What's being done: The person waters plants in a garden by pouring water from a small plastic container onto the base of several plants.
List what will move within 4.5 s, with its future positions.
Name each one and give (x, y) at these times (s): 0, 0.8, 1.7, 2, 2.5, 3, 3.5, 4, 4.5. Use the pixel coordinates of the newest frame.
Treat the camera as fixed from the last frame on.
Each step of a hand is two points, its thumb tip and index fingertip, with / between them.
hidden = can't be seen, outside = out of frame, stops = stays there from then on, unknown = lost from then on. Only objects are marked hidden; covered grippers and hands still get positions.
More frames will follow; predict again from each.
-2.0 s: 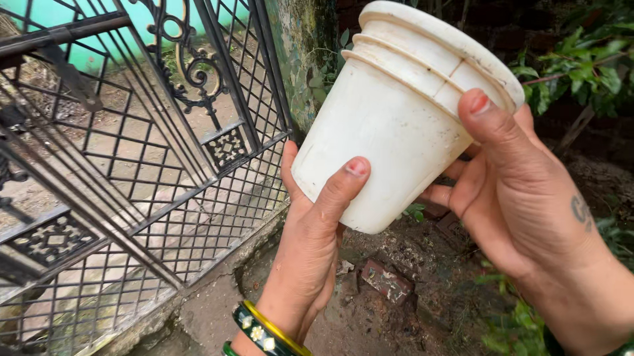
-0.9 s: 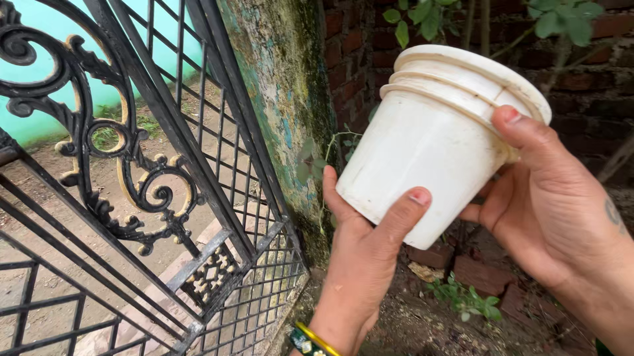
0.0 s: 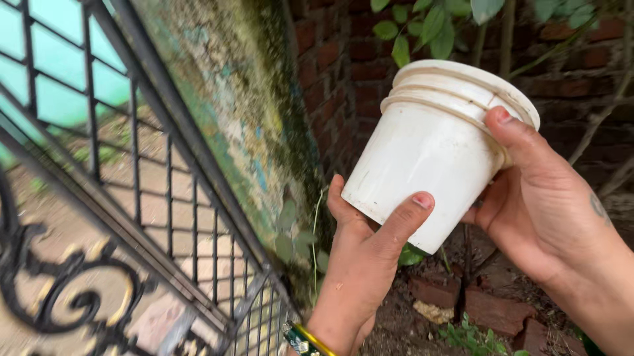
small white plastic container: (436, 153) (541, 99) (553, 101) (554, 96) (510, 110) (460, 130) (444, 133) (458, 105) (455, 105)
left hand: (420, 195)/(337, 187) (513, 121)/(415, 125) (542, 129)/(435, 104) (542, 124)/(436, 100) (477, 150)/(403, 134) (438, 159)/(381, 146) (433, 135)/(371, 133) (448, 106)/(384, 100) (451, 104)/(380, 94)
right hand: (494, 114)/(472, 109) (627, 56)/(599, 48) outside/(583, 70) outside/(555, 57) (587, 77)/(563, 73) (525, 103)/(502, 106) (501, 100)/(474, 113) (519, 74)/(486, 87) (522, 78)/(481, 91)

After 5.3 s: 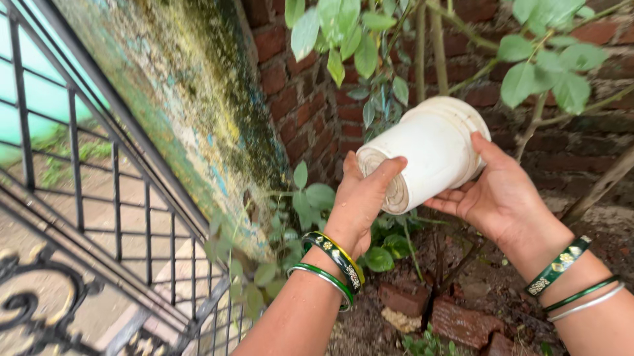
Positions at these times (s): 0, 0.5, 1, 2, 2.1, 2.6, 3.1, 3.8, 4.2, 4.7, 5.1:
small white plastic container: (424, 154) (402, 145) (369, 185) hidden hidden hidden hidden hidden hidden hidden hidden
left hand: (400, 161)/(353, 155) (392, 187)/(325, 167) (342, 225)/(289, 195) unknown
right hand: (478, 134)/(453, 142) (448, 127)/(432, 124) (412, 182)/(414, 157) unknown

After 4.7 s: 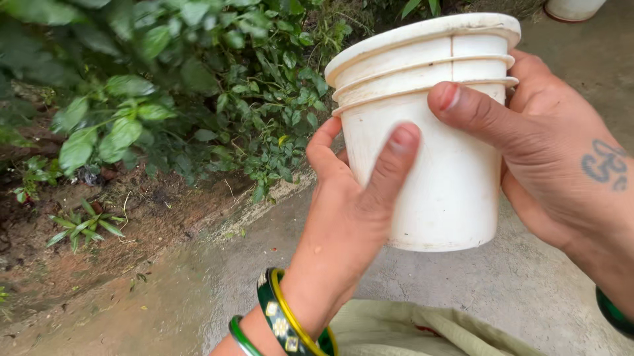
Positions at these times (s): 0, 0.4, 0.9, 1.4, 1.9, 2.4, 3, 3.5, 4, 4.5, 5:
small white plastic container: (426, 136) (310, 117) (322, 102) (337, 133) (440, 112) (611, 55) (622, 4) outside outside outside outside
left hand: (405, 143)/(342, 126) (256, 86)/(243, 61) (261, 63)/(254, 38) (304, 98)/(267, 62) (437, 65)/(366, 43) outside outside outside outside outside outside
right hand: (446, 102)/(438, 64) (321, 84)/(373, 39) (335, 66)/(445, 17) (351, 105)/(462, 50) (461, 88)/(558, 31) outside outside outside outside outside outside

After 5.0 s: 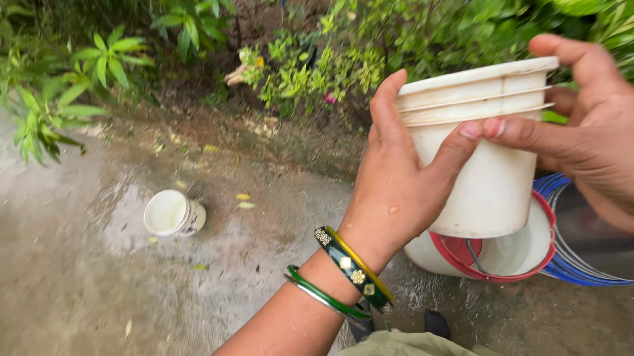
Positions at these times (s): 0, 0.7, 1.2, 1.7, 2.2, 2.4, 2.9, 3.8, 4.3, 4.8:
small white plastic container: (475, 148) (458, 192) (538, 244) outside (623, 261) (608, 266) (595, 260) (582, 258) (572, 240) (632, 225)
left hand: (477, 130)/(395, 72) (444, 176)/(364, 129) (542, 221)/(447, 167) outside/(550, 183) outside/(552, 198) outside/(542, 198) outside/(547, 195) (631, 284)/(541, 196) (604, 272)/(552, 181) (628, 275)/(569, 175)
right hand: (495, 129)/(541, 48) (478, 169)/(511, 97) (560, 222)/(586, 155) outside outside (621, 272)/outside (615, 254)/(633, 217) (595, 247)/(612, 219) (578, 250)/(596, 225) (596, 268)/outside

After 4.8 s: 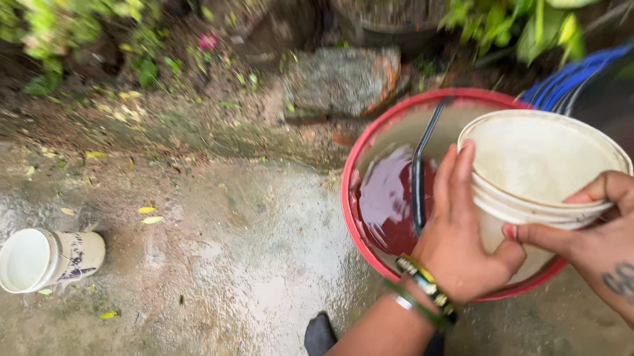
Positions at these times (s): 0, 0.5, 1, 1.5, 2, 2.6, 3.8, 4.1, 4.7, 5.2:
small white plastic container: (540, 188) outside hidden hidden hidden hidden hidden hidden outside hidden
right hand: (517, 229)/(566, 211) (432, 34)/outside unknown

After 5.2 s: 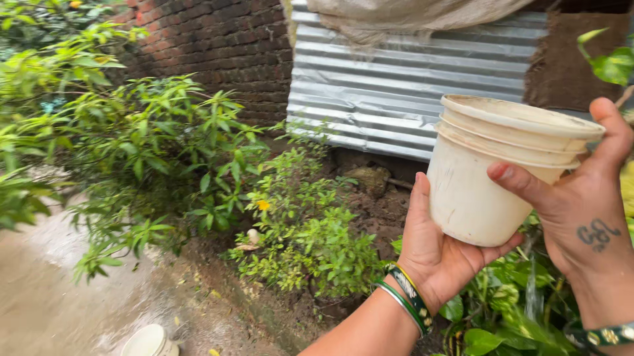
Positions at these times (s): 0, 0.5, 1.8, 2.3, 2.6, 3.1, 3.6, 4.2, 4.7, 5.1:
small white plastic container: (503, 170) (452, 193) (426, 193) (410, 202) (411, 198) (411, 191) (409, 190) (410, 193) (414, 181) (417, 171)
left hand: (413, 173)/(486, 173) (373, 207)/(442, 193) (381, 183)/(386, 165) (362, 185)/(375, 178) (361, 181)/(380, 177) (367, 180)/(387, 181) (365, 180)/(386, 182) (367, 177)/(386, 182) (373, 171)/(387, 161) (376, 176)/(390, 160)
right hand: (498, 171)/(589, 105) (439, 208)/(542, 127) (446, 168)/(474, 137) (429, 175)/(487, 156) (430, 170)/(505, 158) (438, 159)/(493, 156) (435, 159)/(487, 153) (438, 162)/(477, 155) (440, 152)/(498, 129) (445, 139)/(494, 128)

